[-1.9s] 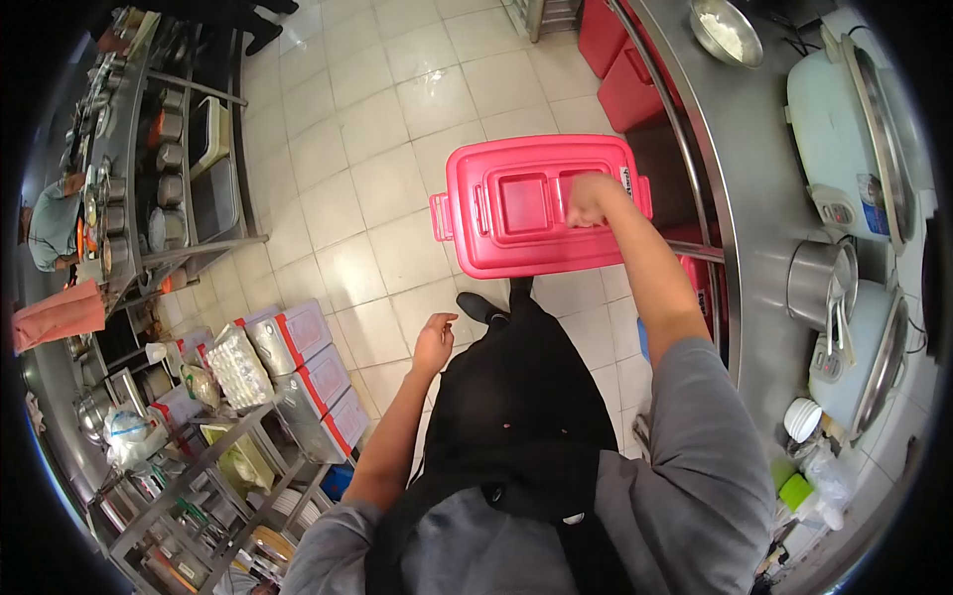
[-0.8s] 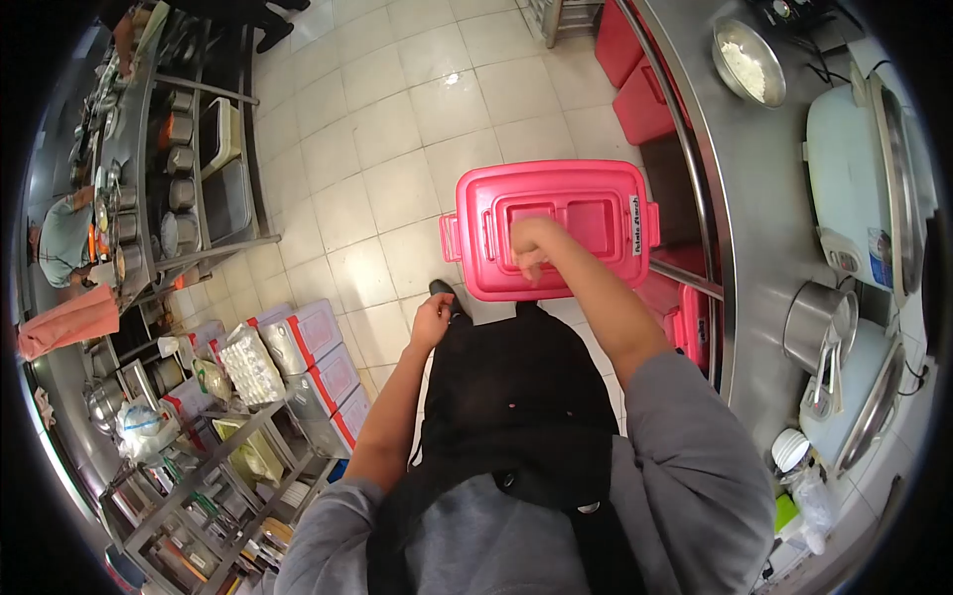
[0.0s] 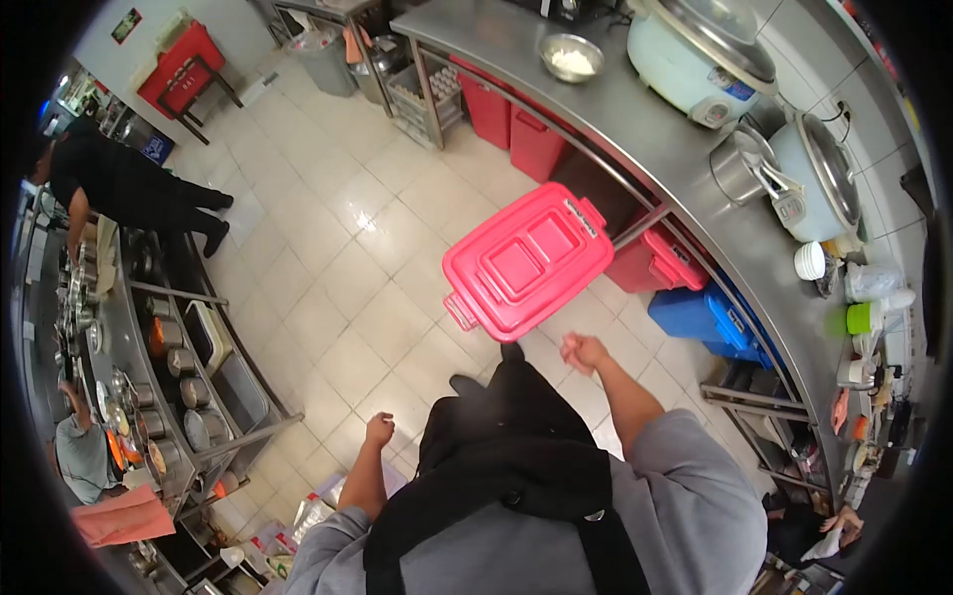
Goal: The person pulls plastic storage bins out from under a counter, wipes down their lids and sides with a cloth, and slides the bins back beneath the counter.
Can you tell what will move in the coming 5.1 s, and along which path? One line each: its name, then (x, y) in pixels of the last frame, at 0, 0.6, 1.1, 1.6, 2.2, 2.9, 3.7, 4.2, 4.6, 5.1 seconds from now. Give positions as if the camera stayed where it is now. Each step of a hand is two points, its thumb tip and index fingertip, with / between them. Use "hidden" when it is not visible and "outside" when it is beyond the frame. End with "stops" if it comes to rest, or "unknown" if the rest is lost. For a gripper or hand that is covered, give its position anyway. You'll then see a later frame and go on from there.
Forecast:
pink cleaning cloth: (572, 353) (559, 345) (524, 298) (524, 303) (557, 333) (501, 307) (569, 288) (571, 264) (550, 248) (504, 319)
left hand: (392, 422)/(392, 416) (395, 413)/(394, 405) (450, 425)/(447, 424) (428, 446)/(426, 454) (412, 406)/(416, 415) (441, 450)/(448, 459) (427, 366)/(427, 373) (438, 262)/(436, 264) (394, 254)/(394, 259) (440, 168)/(441, 171)
right hand: (565, 337)/(561, 348) (544, 340)/(544, 345) (515, 297)/(508, 277) (514, 302)/(510, 279) (552, 324)/(550, 320) (504, 303)/(492, 287) (572, 267)/(558, 274) (563, 250)/(559, 257) (561, 232)/(536, 240) (527, 317)/(510, 310)

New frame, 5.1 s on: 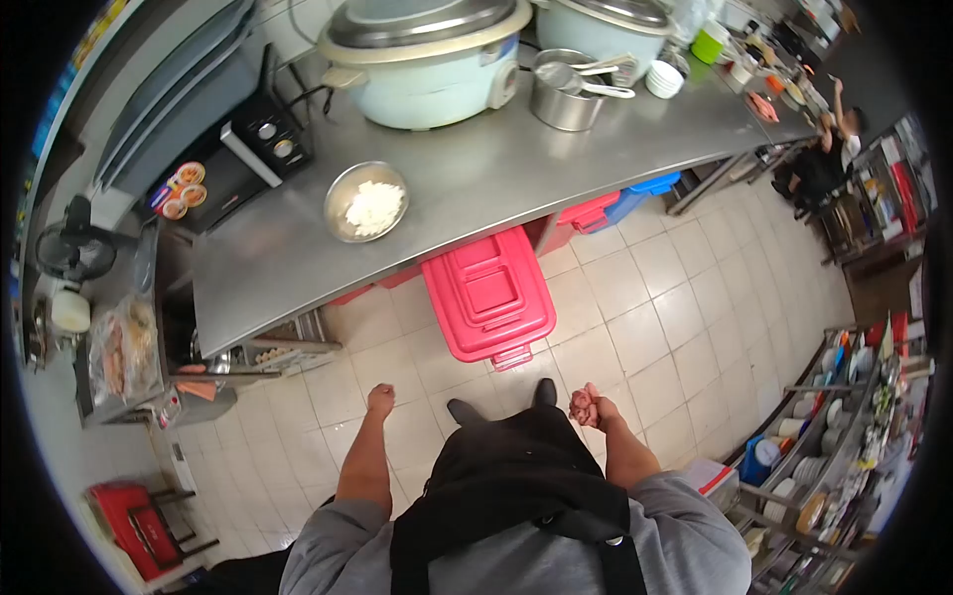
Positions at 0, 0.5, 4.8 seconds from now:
pink cleaning cloth: (584, 405) (614, 384) (525, 253)
left hand: (392, 386)/(394, 386) (508, 357)/(501, 349) unknown
right hand: (590, 383)/(579, 396) (618, 376)/(607, 376) (522, 261)/(523, 250)

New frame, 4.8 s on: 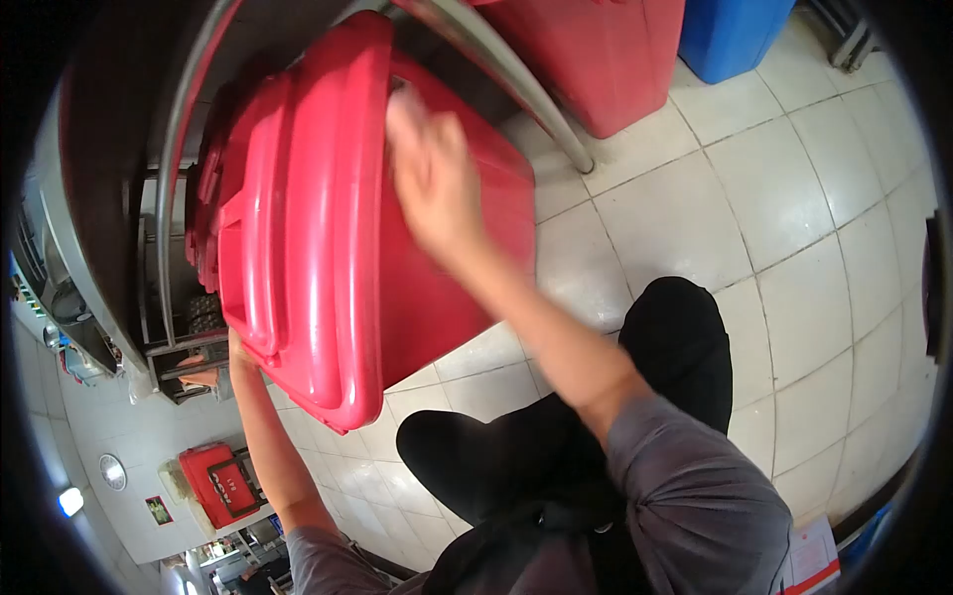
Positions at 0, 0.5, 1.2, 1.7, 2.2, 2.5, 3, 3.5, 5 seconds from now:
red plastic storage bin with lid: hidden hidden (372, 235) (388, 249) (424, 225) (408, 213) (413, 195) (382, 221) (382, 221)
pink cleaning cloth: (404, 119) (523, 250) (530, 275) (513, 308) (586, 237) (585, 218) (687, 213) (555, 364) (508, 267)
right hand: (403, 147)/(394, 112) (520, 237)/(524, 222) (521, 278)/(528, 261) (468, 389)/(502, 310) (586, 231)/(588, 211) (582, 249)/(587, 216) (704, 183)/(685, 139) (562, 385)/(564, 356) (538, 302)/(536, 285)

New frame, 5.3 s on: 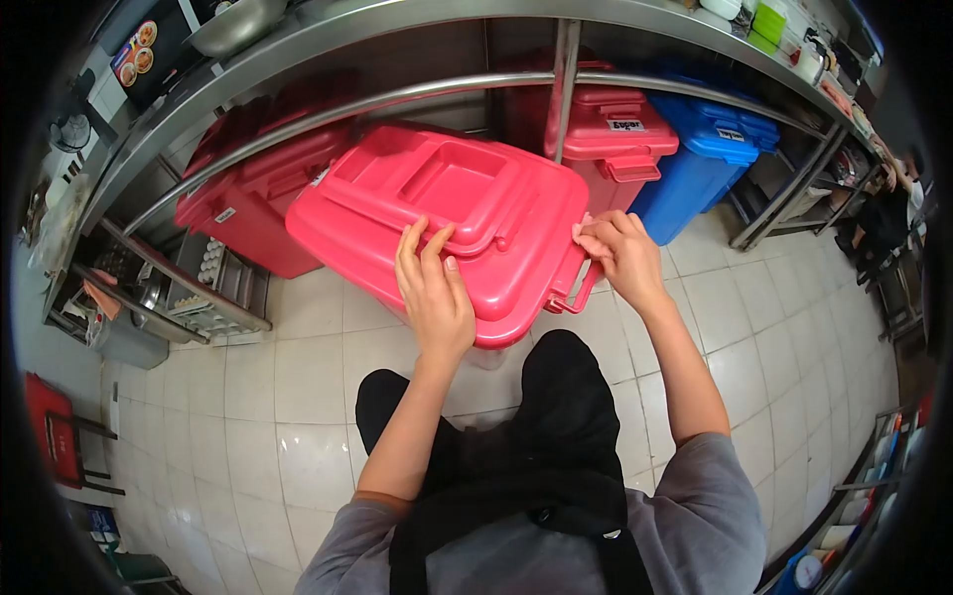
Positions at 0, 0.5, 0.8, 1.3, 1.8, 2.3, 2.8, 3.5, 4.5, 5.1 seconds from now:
pink cleaning cloth: (582, 231) (592, 230) (581, 243) (579, 203) (572, 202) (570, 201) (608, 230) (588, 210) (580, 197) (581, 197)
right hand: (586, 243)/(588, 232) (593, 232)/(600, 224) (582, 243)/(588, 236) (570, 229)/(566, 218) (582, 216)/(575, 209) (576, 215)/(572, 211) (610, 193)/(605, 192) (580, 187)/(580, 182) (579, 202)/(579, 196) (581, 196)/(583, 189)

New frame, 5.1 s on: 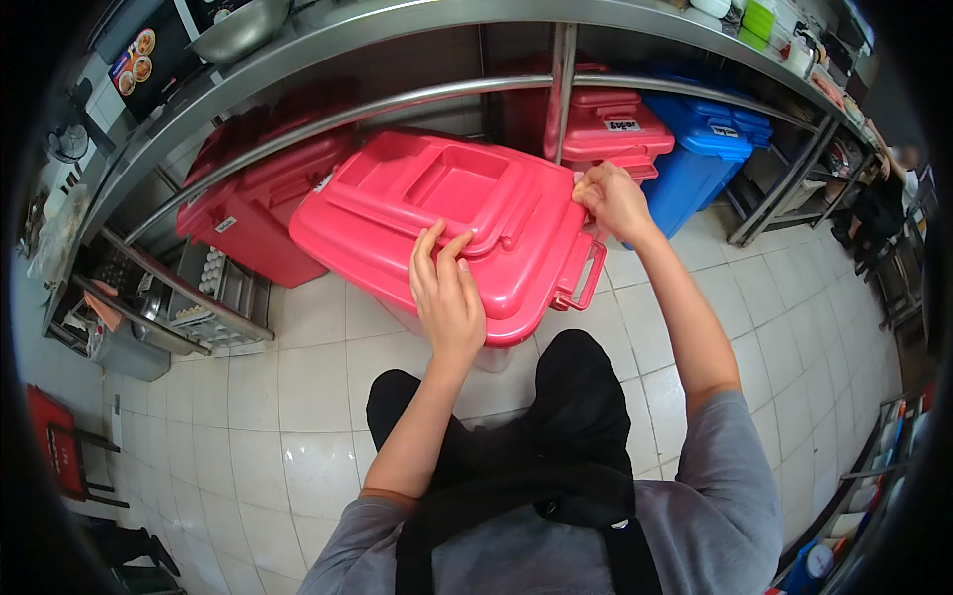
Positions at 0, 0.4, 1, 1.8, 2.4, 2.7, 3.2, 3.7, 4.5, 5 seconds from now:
pink cleaning cloth: (582, 196) (583, 198) (584, 198) (553, 266) (546, 260) (553, 256) (571, 263) (563, 245) (525, 211) (537, 188)
right hand: (582, 196)/(584, 189) (579, 194)/(580, 187) (580, 191)/(582, 182) (539, 227)/(538, 217) (537, 220)/(539, 213) (537, 217)/(541, 210) (542, 208)/(549, 200) (545, 215)/(546, 206) (525, 212)/(524, 200) (540, 186)/(542, 182)

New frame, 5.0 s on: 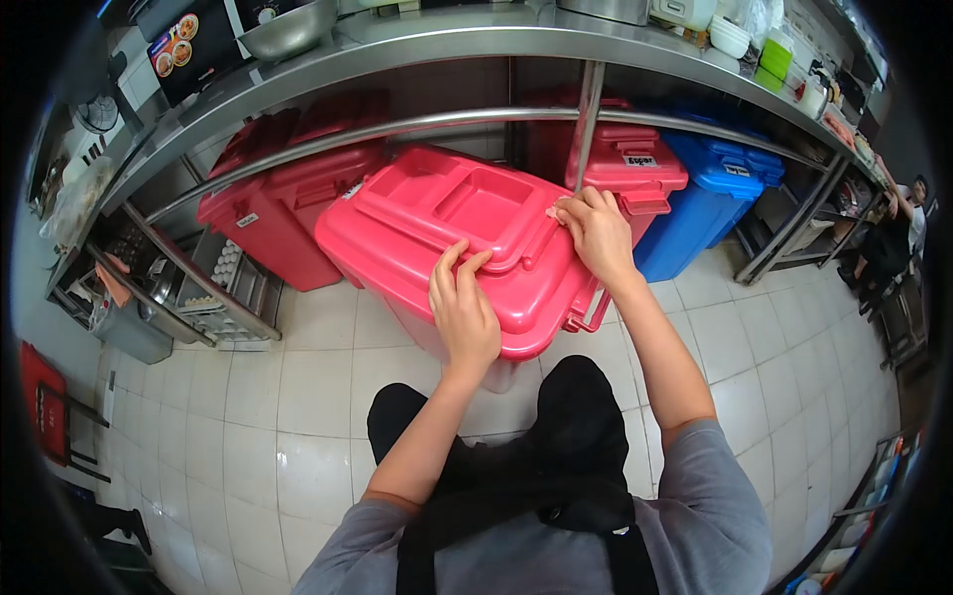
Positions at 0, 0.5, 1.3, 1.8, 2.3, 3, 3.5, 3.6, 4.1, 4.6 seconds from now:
pink cleaning cloth: (558, 214) (546, 313) (476, 321) (303, 234) (395, 325) (351, 290) (351, 207) (319, 223) (338, 242) (372, 191)
left hand: (476, 288)/(484, 254) (471, 277)/(477, 256) (502, 349)/(482, 320) (312, 211)/(305, 214) (397, 293)/(391, 289) (354, 250)/(341, 252) (356, 199)/(355, 199) (365, 209)/(363, 206) (355, 218)/(356, 205) (406, 230)/(410, 212)
right hand: (562, 213)/(564, 209) (516, 354)/(512, 343) (590, 262)/(585, 229) (553, 258)/(555, 245) (558, 260)/(554, 247) (546, 191)/(546, 183) stops

